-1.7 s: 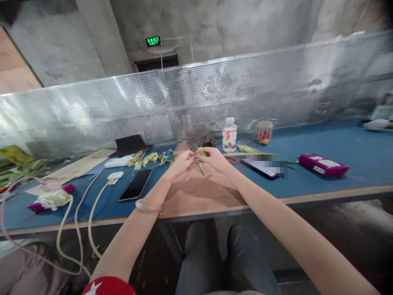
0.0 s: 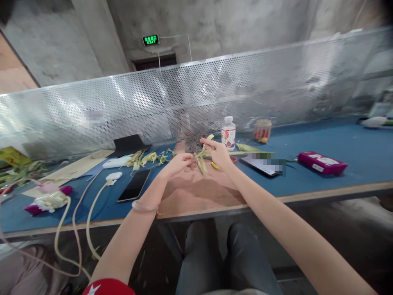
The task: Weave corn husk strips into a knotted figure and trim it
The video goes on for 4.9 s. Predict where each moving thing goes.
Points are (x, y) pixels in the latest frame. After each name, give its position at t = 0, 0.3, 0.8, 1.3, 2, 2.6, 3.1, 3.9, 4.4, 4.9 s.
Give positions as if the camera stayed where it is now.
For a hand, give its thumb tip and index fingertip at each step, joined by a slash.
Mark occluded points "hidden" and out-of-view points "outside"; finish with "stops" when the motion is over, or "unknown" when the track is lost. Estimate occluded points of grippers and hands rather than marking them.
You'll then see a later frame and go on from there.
knotted corn husk strip figure: (200, 156) (200, 155) (199, 154) (200, 152) (200, 152) (198, 153) (196, 153) (193, 153) stops
right hand: (206, 145)/(201, 139) (204, 147)/(198, 141) (203, 148)/(196, 139) (207, 145)/(201, 136) (205, 146)/(199, 136) (203, 148)/(196, 139) (199, 155)/(196, 147) (197, 156)/(195, 158) (196, 157)/(195, 159) (198, 156)/(191, 149)

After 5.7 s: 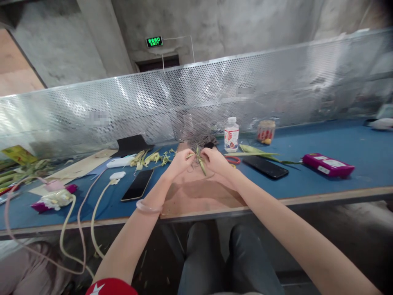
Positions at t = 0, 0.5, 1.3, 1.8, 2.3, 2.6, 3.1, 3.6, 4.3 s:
left hand: (196, 156)/(196, 158) (197, 157)/(198, 163) (200, 159)/(198, 156) (201, 163)/(200, 155) (197, 153)/(198, 156) (198, 156)/(197, 151) (194, 152)/(192, 152) stops
right hand: (204, 156)/(201, 159) (198, 160)/(198, 158) (199, 155)/(197, 154) (199, 154)/(199, 154) (202, 154)/(197, 152) (201, 154)/(198, 151) (200, 157)/(198, 155) stops

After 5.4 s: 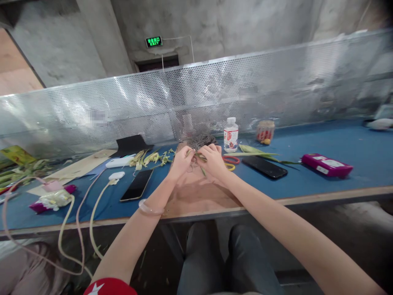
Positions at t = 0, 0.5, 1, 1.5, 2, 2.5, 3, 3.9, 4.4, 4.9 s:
left hand: (195, 151)/(194, 156) (192, 150)/(189, 143) (195, 156)/(196, 155) (194, 156)/(196, 155) (196, 153)/(193, 153) (191, 152)/(194, 154) (197, 159)/(200, 156) (197, 156)/(197, 158) (194, 153)/(196, 155) (195, 153)/(194, 154)

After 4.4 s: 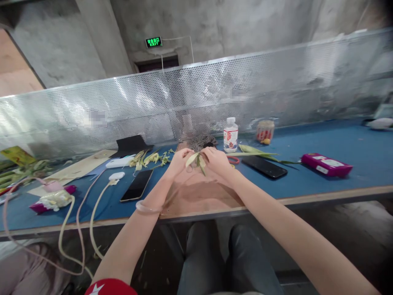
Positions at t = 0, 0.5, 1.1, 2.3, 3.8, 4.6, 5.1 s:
left hand: (194, 153)/(195, 155) (195, 153)/(194, 154) (197, 156)/(195, 155) (196, 157)/(196, 158) (199, 160)/(198, 160) (199, 157)/(201, 159) (195, 155)/(197, 159)

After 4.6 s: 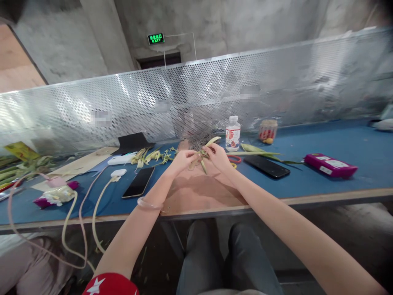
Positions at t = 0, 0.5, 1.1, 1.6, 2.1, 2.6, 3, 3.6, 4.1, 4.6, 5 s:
left hand: (201, 156)/(203, 157) (196, 154)/(199, 158) (195, 163)/(196, 163) (197, 158)/(197, 157) (199, 158)/(198, 156) (200, 158)/(197, 155) (198, 158)/(195, 155) (200, 158)/(198, 155) (199, 156)/(197, 155) (200, 156)/(200, 155) (203, 156)/(196, 151)
right hand: (204, 148)/(204, 151) (200, 153)/(201, 159) (201, 156)/(204, 162) (202, 155)/(202, 159) (200, 155)/(204, 161) (201, 158)/(202, 160) (198, 164)/(198, 159) (198, 154)/(201, 159) (200, 151)/(200, 159) (200, 150)/(204, 161) (200, 149)/(206, 160)

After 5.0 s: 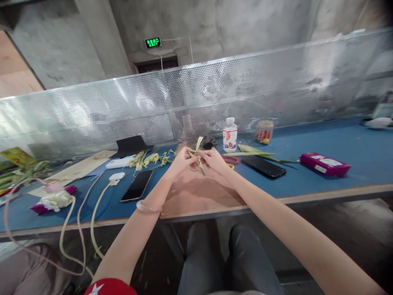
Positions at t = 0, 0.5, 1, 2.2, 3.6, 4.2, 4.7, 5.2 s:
left hand: (200, 157)/(194, 153) (199, 156)/(196, 154) (189, 150)/(184, 150) (199, 155)/(198, 155) (193, 153)/(192, 152) (191, 152)/(190, 152) (192, 154)/(190, 152) (195, 157)/(194, 153)
right hand: (198, 151)/(204, 162) (199, 152)/(202, 161) (200, 159)/(197, 154) (200, 152)/(198, 156) (199, 156)/(197, 158) (200, 156)/(197, 158) (198, 158)/(194, 157) (198, 154)/(197, 158)

